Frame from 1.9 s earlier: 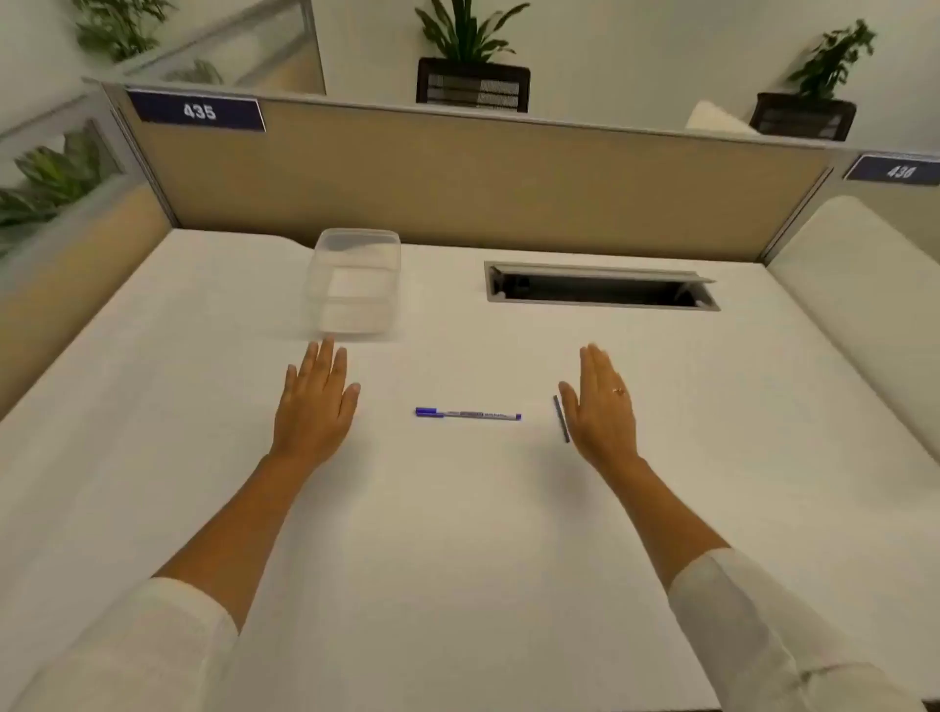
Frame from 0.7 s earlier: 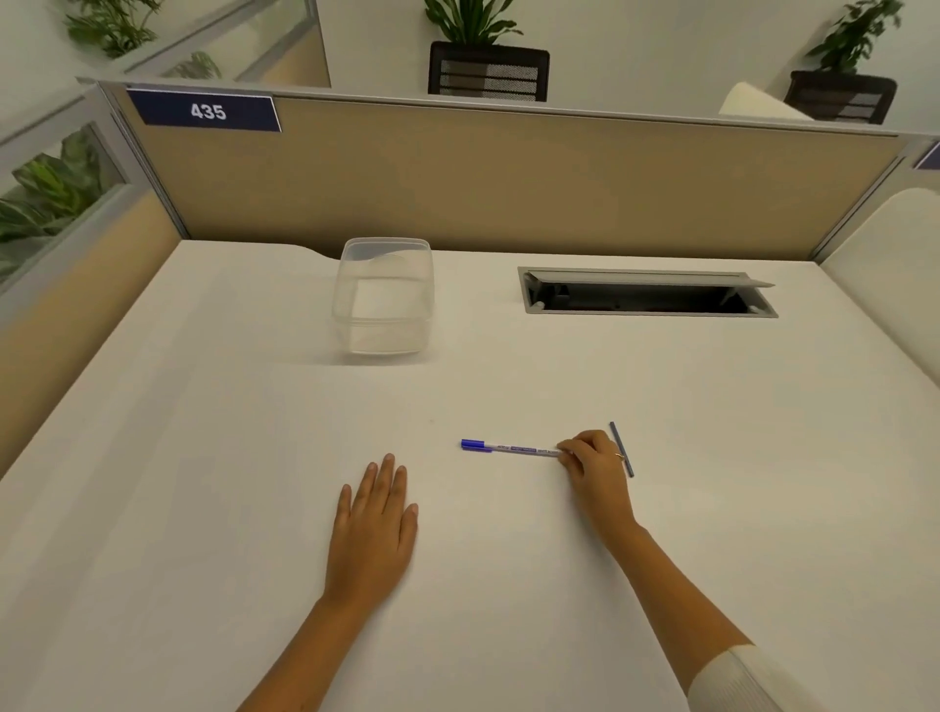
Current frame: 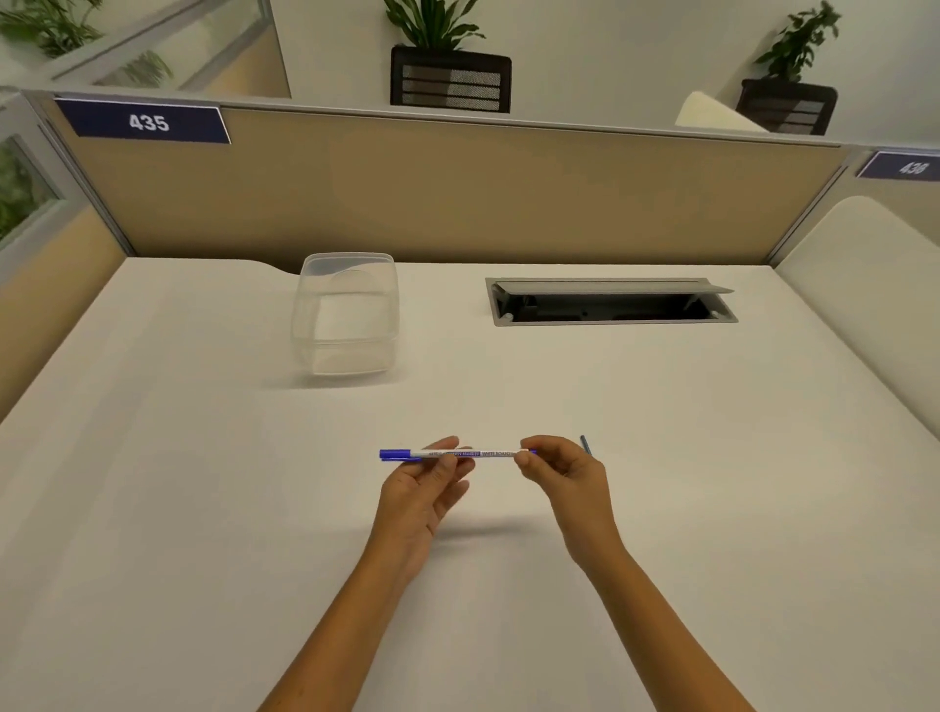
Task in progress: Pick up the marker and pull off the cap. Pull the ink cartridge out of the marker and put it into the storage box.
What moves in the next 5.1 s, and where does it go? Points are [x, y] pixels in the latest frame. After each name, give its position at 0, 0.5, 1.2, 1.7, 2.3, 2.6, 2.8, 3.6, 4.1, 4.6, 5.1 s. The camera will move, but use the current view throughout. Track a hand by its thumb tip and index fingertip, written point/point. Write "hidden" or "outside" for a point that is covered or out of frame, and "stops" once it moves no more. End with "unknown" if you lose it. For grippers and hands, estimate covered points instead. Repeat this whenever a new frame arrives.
white marker with blue cap: [455, 454] [498, 406] [499, 412] [489, 399] [482, 394] [489, 398] [482, 398] [431, 427] [440, 435] [468, 409] [469, 407]
small blue end cap: hidden hidden hidden hidden hidden hidden hidden [543, 414] [532, 446] stops
left hand: [455, 459]/[459, 444] [471, 403]/[476, 399] [469, 411]/[476, 406] [460, 396]/[466, 392] [452, 393]/[459, 390] [458, 396]/[465, 393] [453, 396]/[459, 394] [413, 427]/[420, 423] [425, 438]/[432, 432] [462, 411]/[467, 414] [463, 409]/[467, 412]
right hand: [518, 455]/[521, 446] [559, 407]/[556, 406] [555, 407]/[570, 436] [547, 402]/[549, 410] [540, 400]/[544, 411] [547, 391]/[558, 423] [538, 399]/[545, 417] [559, 426]/[554, 433] [544, 462]/[546, 454] [547, 479]/[554, 457] [591, 458]/[594, 443]

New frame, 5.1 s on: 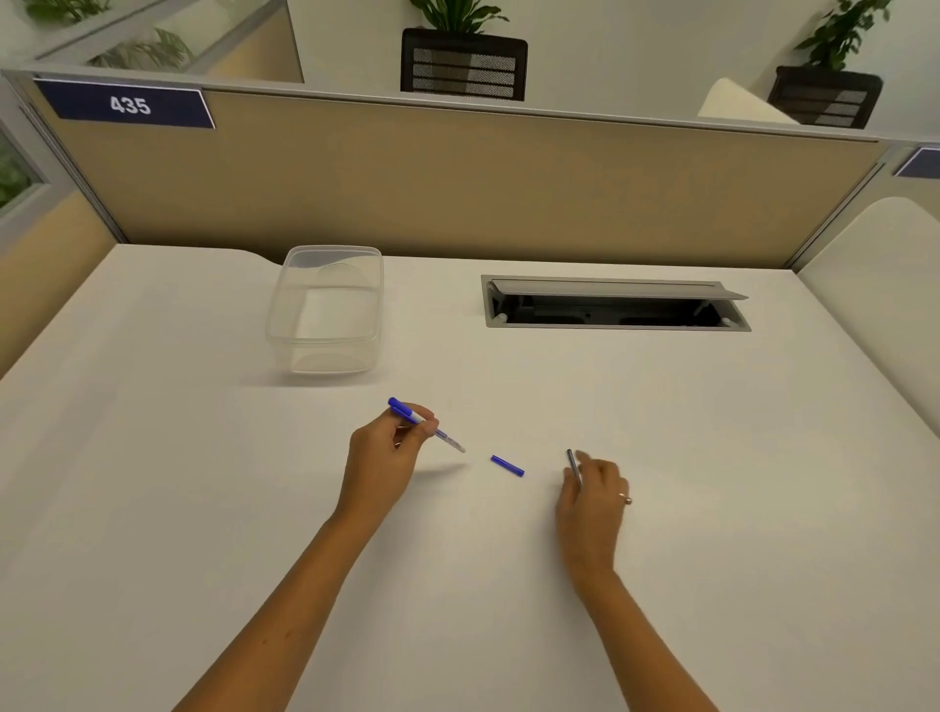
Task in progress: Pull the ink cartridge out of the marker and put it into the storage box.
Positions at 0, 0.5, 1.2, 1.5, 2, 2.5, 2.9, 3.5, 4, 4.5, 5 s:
white marker with blue cap: [427, 426] [398, 432] [417, 420] [442, 427] [454, 439] [463, 446] [409, 419] [344, 442] [335, 463] [283, 456] [234, 427]
thin dark blue ink cartridge: hidden hidden hidden hidden hidden hidden [441, 466] [430, 469] [431, 472] [426, 403] [330, 290]
left hand: [429, 424]/[432, 427] [392, 425]/[397, 425] [417, 414]/[420, 415] [442, 418]/[440, 426] [456, 434]/[452, 445] [452, 461]/[446, 471] [417, 420]/[425, 423] [351, 435]/[359, 434] [341, 454]/[350, 453] [282, 450]/[297, 444] [233, 428]/[250, 422]
right hand: [570, 480]/[574, 463] [589, 479]/[588, 489] [557, 475]/[563, 463] [538, 496]/[542, 481] [538, 498]/[538, 484] [538, 500]/[537, 486] [540, 503]/[537, 488] [540, 503]/[535, 490] [458, 490]/[454, 472] [426, 417]/[424, 425] [323, 286]/[326, 289]

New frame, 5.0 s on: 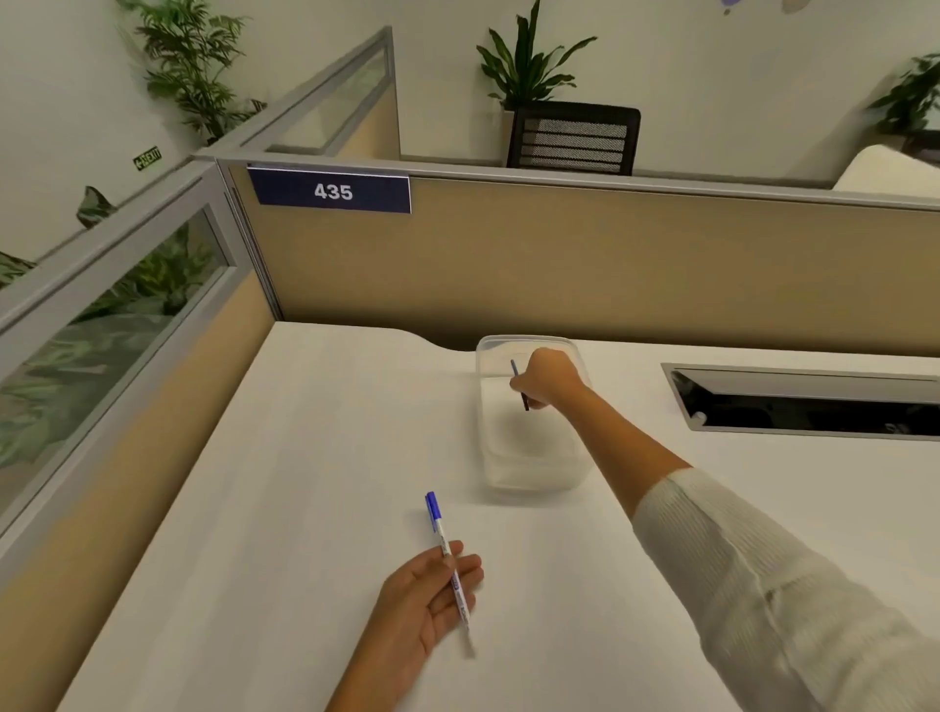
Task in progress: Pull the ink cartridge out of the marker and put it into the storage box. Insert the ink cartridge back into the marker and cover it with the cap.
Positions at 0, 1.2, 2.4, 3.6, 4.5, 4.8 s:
white marker with blue cap: [449, 562] [594, 613] [689, 661] [734, 623] [648, 621] [642, 620]
small blue end cap: [795, 640] [795, 640] [795, 640] [795, 640] [783, 635] [776, 622]
thin dark blue ink cartridge: [520, 385] [501, 403] stops
thin dark blue ink cartridge: [911, 667] [911, 667] [893, 671] [900, 629] hidden hidden
left hand: [453, 565]/[464, 555] [603, 610]/[604, 595] [670, 656]/[674, 648] [707, 616]/[707, 605] [626, 615]/[629, 605] [620, 615]/[623, 606]
right hand: [520, 384]/[532, 390] [673, 639]/[674, 631] [888, 664]/[886, 674] [901, 629]/[914, 608] [801, 647]/[798, 651] [796, 636]/[780, 631]

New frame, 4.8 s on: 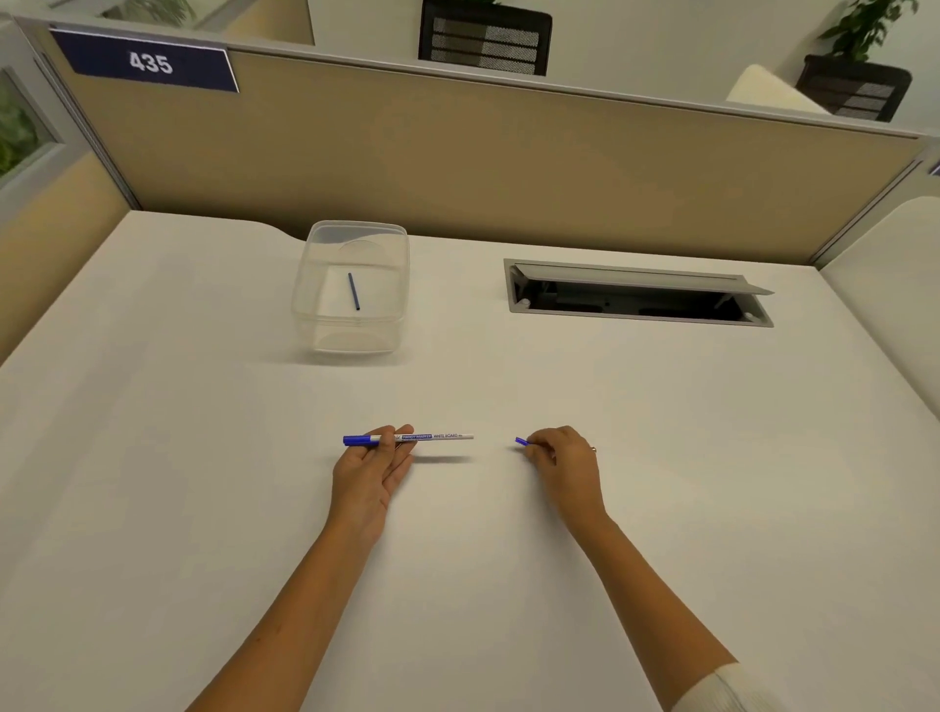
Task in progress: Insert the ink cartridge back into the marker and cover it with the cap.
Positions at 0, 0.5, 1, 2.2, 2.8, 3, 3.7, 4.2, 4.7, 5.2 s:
white marker with blue cap: [408, 437] [414, 436] [414, 436] [414, 435] [441, 433] [443, 428] [462, 444] [460, 448] stops
small blue end cap: [524, 442] [497, 432] [490, 435] [487, 431] [508, 428] [513, 424] [525, 440] hidden hidden hidden
left hand: [388, 433]/[396, 429] [394, 432]/[401, 427] [393, 432]/[400, 427] [393, 431]/[399, 425] [417, 431]/[421, 425] [412, 430]/[402, 421] [432, 447]/[437, 445] [427, 446]/[434, 450] [420, 446]/[425, 449] [422, 445]/[427, 449]
right hand: [534, 449]/[526, 448] [510, 432]/[502, 428] [501, 430]/[491, 429] [498, 422]/[504, 423] [492, 427]/[508, 427] [505, 425]/[511, 422] [525, 421]/[532, 452] [521, 441]/[520, 459] [518, 435]/[517, 454] [519, 438]/[520, 462]

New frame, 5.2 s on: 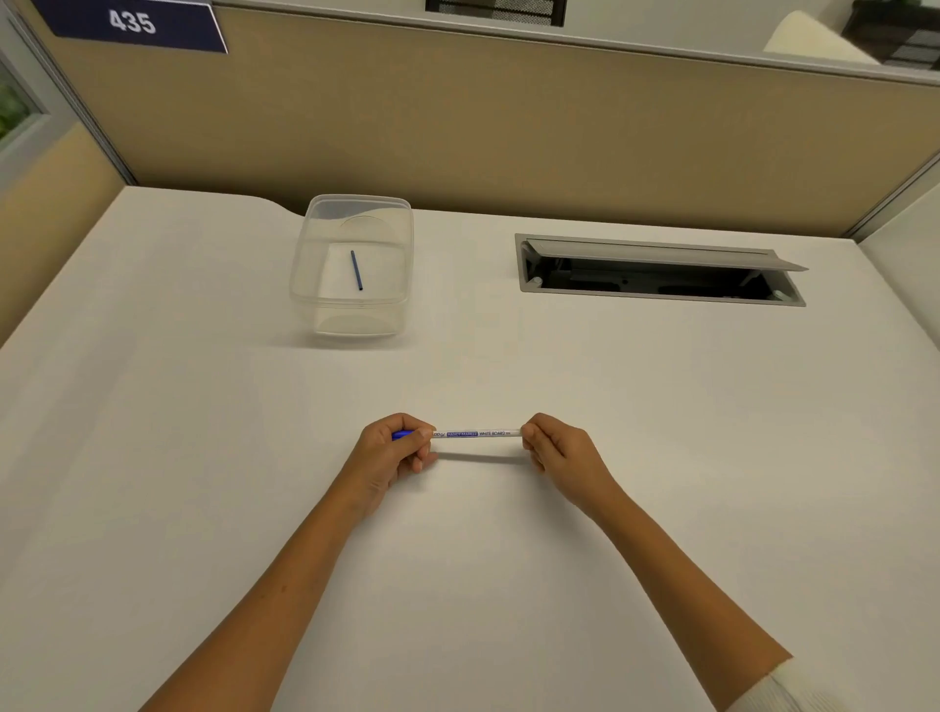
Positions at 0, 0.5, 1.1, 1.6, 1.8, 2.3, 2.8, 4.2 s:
white marker with blue cap: [461, 435] [465, 438] [462, 438] [465, 438] [463, 439] [460, 436] [464, 435] [489, 440]
right hand: [529, 428]/[530, 453] [527, 426]/[531, 457] [531, 439]/[527, 453] [529, 427]/[529, 457] [526, 432]/[527, 455] [528, 430]/[526, 453] [530, 441]/[519, 449] [550, 444]/[547, 436]

